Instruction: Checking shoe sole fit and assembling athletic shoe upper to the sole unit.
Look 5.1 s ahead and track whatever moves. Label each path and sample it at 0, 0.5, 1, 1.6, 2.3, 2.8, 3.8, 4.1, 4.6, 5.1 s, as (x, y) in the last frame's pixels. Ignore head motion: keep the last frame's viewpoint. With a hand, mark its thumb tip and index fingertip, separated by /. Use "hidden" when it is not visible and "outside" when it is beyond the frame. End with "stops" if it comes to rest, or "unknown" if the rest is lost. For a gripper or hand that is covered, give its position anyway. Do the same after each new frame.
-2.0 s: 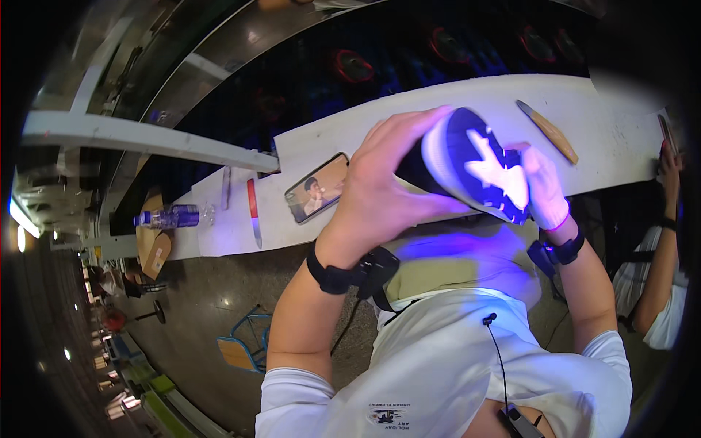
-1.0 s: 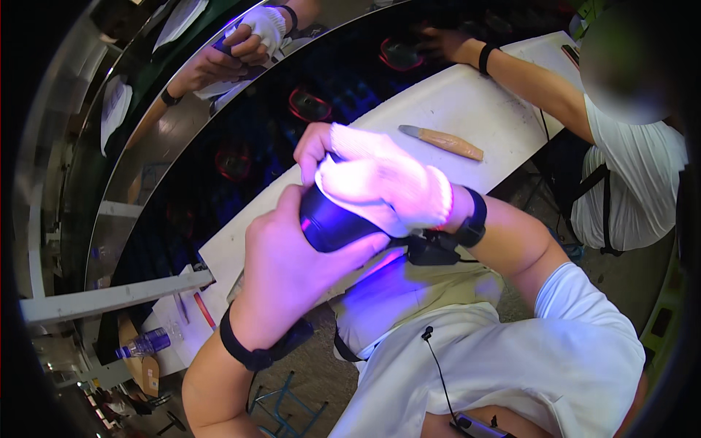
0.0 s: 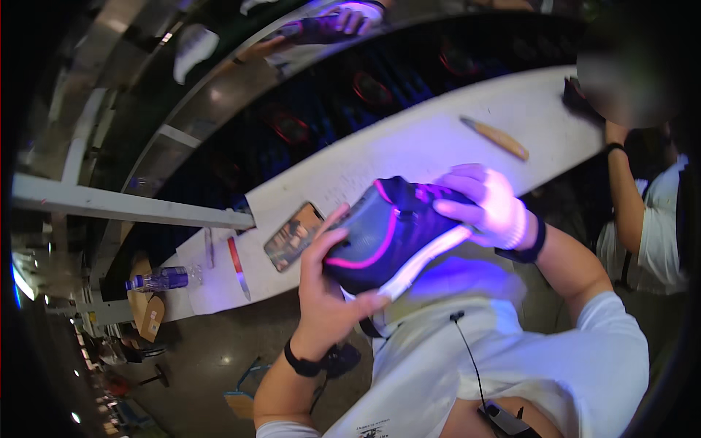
black shoe upper with pink laces: (236, 165) (234, 163) (223, 180) (390, 184) (438, 174) (458, 206) (421, 221) (403, 227) (372, 246) (378, 249)
white and black shoe sole: hidden (209, 54) (179, 68) (293, 84) (517, 188) (448, 250) (393, 293) (378, 306) (370, 313) (396, 306)
left hand: (381, 291)/(329, 234) (264, 172)/(233, 163) (237, 164)/(234, 174) (358, 192)/(376, 187) (452, 185)/(432, 151) (438, 263)/(423, 252) (368, 284)/(366, 249) (410, 317)/(381, 254) (371, 317)/(340, 258) (375, 312)/(352, 246)

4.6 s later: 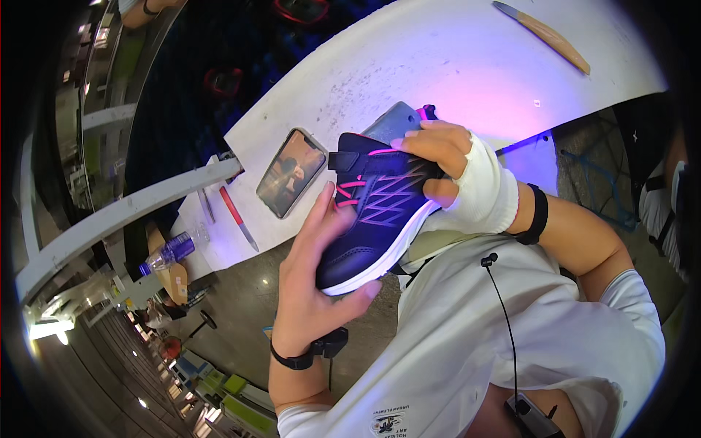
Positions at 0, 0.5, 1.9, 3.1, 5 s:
black shoe upper with pink laces: (375, 203) (394, 198) (502, 110) (425, 53) hidden
white and black shoe sole: (389, 257) (413, 255) (514, 144) (479, 21) hidden
black shoe upper with pink laces: (222, 82) (222, 82) (222, 82) (222, 82) (191, 116)
left hand: (386, 284)/(335, 210) (390, 278)/(348, 195) (479, 154)/(471, 116) (474, 93)/(390, 37) (216, 97)/(202, 107)
right hand: (424, 198)/(415, 170) (441, 196)/(444, 177) (542, 162)/(543, 113) outside unknown

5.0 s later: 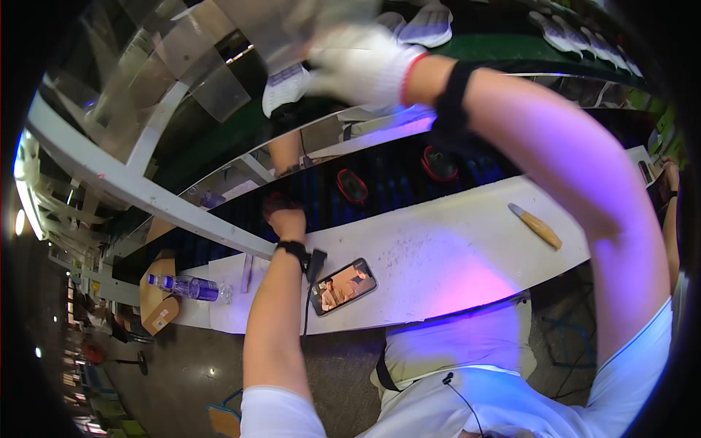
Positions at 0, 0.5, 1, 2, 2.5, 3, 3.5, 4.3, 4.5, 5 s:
black shoe upper with pink laces: (282, 205) (252, 213) (443, 262) (481, 283) (476, 306) (452, 302) (425, 307) (403, 315) (410, 323) (500, 293)
white and black shoe sole: (285, 90) (244, 99) (577, 124) (500, 314) (488, 343) (463, 339) (421, 348) (416, 339) (415, 353) (511, 329)
left hand: (300, 203)/(285, 202) (291, 200)/(288, 193) (431, 264)/(432, 257) (474, 321)/(474, 312) (477, 358)/(453, 348) (446, 342)/(447, 318) (434, 367)/(421, 320) (409, 346)/(380, 299) (400, 359)/(395, 305) (485, 337)/(483, 317)
right hand: (322, 71)/(321, 57) (307, 105)/(312, 98) (628, 181)/(614, 163) (504, 331)/(520, 307) (482, 354)/(506, 330) (456, 345)/(484, 323) (445, 342)/(454, 322) (425, 326)/(426, 306) (440, 330)/(452, 316) (507, 344)/(519, 298)

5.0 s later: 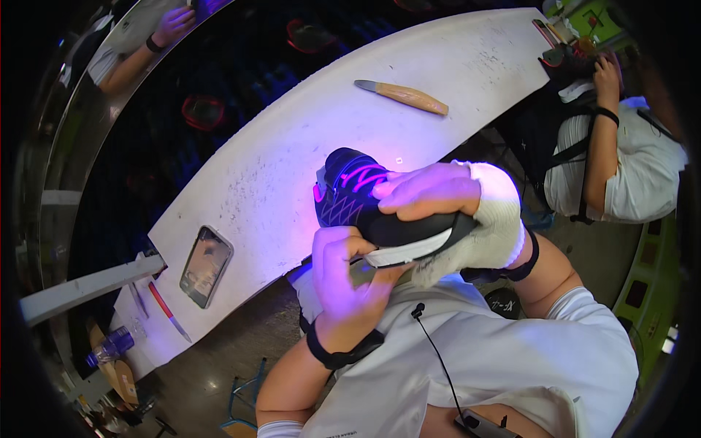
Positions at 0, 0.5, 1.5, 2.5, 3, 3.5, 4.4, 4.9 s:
black shoe upper with pink laces: (372, 203) (378, 175) (258, 185) (378, 258) (281, 242) hidden hidden hidden
white and black shoe sole: (411, 250) (406, 199) (315, 128) (415, 260) (334, 277) hidden hidden hidden
black shoe upper with pink laces: (149, 177) (149, 177) (149, 177) (149, 177) (149, 177) (126, 206) (135, 180) (288, 178)
white and black shoe sole: hidden hidden hidden hidden hidden (95, 88) (80, 122) outside
left hand: (385, 259)/(367, 239) (379, 221)/(367, 197) (286, 211)/(250, 158) (364, 272)/(352, 216) (290, 328)/(195, 271) (141, 201)/(122, 208) (142, 171)/(140, 167) (271, 185)/(262, 168)
right hand: (412, 276)/(399, 208) (423, 218)/(414, 177) (299, 55)/(263, 82) (422, 319)/(374, 212) (365, 201)/(328, 152) unknown

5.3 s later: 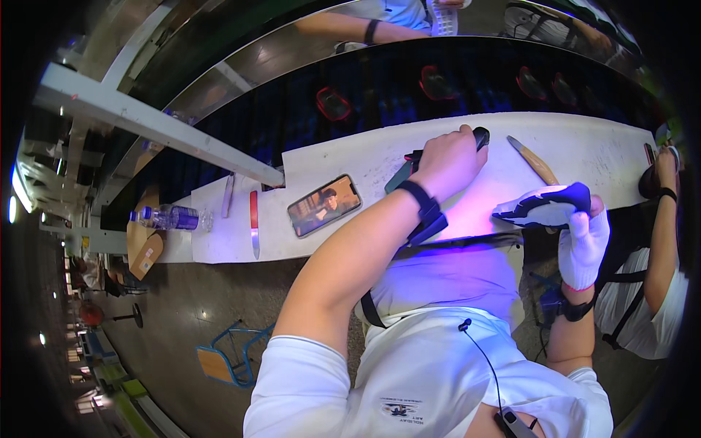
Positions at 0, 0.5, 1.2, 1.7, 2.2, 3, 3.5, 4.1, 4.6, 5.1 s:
black shoe upper with pink laces: (438, 162) (527, 199) (514, 221) (479, 213) (419, 217) (499, 211) (530, 207) (523, 203) (479, 170) (444, 155)
white and black shoe sole: (544, 208) (469, 252) (439, 299) (387, 293) (370, 297) (443, 295) (500, 272) (461, 247) (448, 164) (434, 154)
left hand: (484, 154)/(463, 143) (475, 237)/(477, 224) (466, 293)/(444, 269) (428, 252)/(424, 227) (381, 286)/(376, 242) (428, 267)/(444, 224) (488, 272)/(484, 256) (459, 246)/(466, 207) (477, 215)/(465, 138) (457, 177)/(426, 144)
right hand: (575, 213)/(569, 195) (520, 249)/(532, 233) (473, 296)/(503, 276) (442, 273)/(464, 249) (424, 260)/(439, 240) (465, 284)/(487, 228) (522, 263)/(536, 215) (533, 239)/(535, 217) (474, 160)/(470, 126) (447, 103)/(431, 108)

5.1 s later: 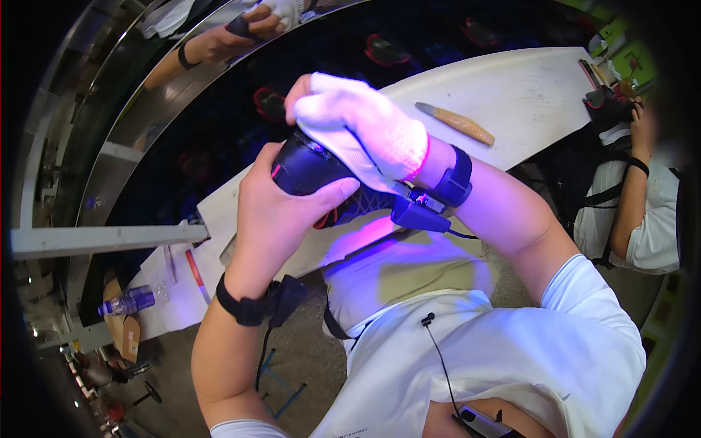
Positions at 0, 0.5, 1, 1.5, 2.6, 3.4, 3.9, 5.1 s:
black shoe upper with pink laces: (318, 175) (430, 203) (354, 248) (298, 43) hidden hidden hidden hidden
white and black shoe sole: (345, 148) (453, 176) (382, 283) (309, 193) hidden hidden hidden hidden
black shoe upper with pink laces: (195, 164) (195, 164) (195, 164) (195, 164) (231, 155) (353, 147) (381, 202) (363, 227)
white and black shoe sole: hidden hidden hidden (117, 37) hidden (457, 184) (425, 242) (376, 286)
left hand: (352, 184)/(309, 159) (439, 237)/(406, 177) (375, 321)/(334, 244) (293, 317)/(211, 249) (223, 142)/(229, 141) (390, 141)/(367, 140) (394, 238)/(377, 230) (346, 293)/(346, 255)
right hand: (305, 111)/(294, 121) (466, 175)/(394, 118) (388, 267)/(381, 186) (441, 57)/outside (203, 37)/(212, 15) (520, 165)/(511, 145) (442, 248)/(454, 217) (381, 285)/(404, 249)

